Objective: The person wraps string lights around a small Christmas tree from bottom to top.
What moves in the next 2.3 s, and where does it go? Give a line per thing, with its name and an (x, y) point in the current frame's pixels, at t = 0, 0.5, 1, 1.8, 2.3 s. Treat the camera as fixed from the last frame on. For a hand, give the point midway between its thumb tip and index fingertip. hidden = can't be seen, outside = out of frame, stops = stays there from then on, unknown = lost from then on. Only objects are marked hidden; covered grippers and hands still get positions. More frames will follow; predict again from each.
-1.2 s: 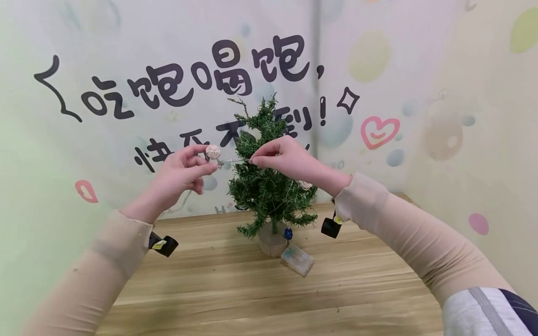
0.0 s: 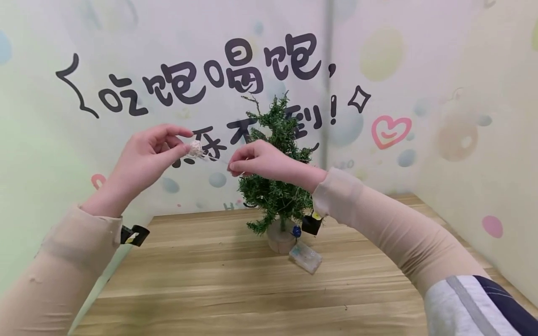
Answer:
string lights with white woven balls: (210, 159) (212, 156) (241, 137) (274, 127) (284, 122)
left hand: (191, 142) (189, 143) (220, 128) (262, 104) (276, 88)
right hand: (230, 169) (233, 162) (265, 141) (291, 141) (293, 136)

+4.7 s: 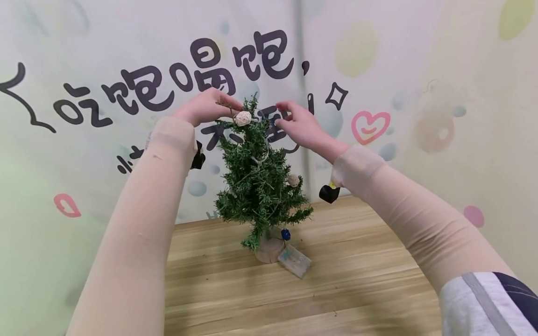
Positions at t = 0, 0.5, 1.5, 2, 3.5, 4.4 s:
string lights with white woven balls: (256, 136) (255, 138) (256, 143) (251, 145) (248, 157) (251, 149)
left hand: (239, 111) (241, 110) (220, 124) (221, 114) (246, 161) (243, 146)
right hand: (275, 113) (267, 118) (268, 153) (261, 161) (251, 152) (260, 132)

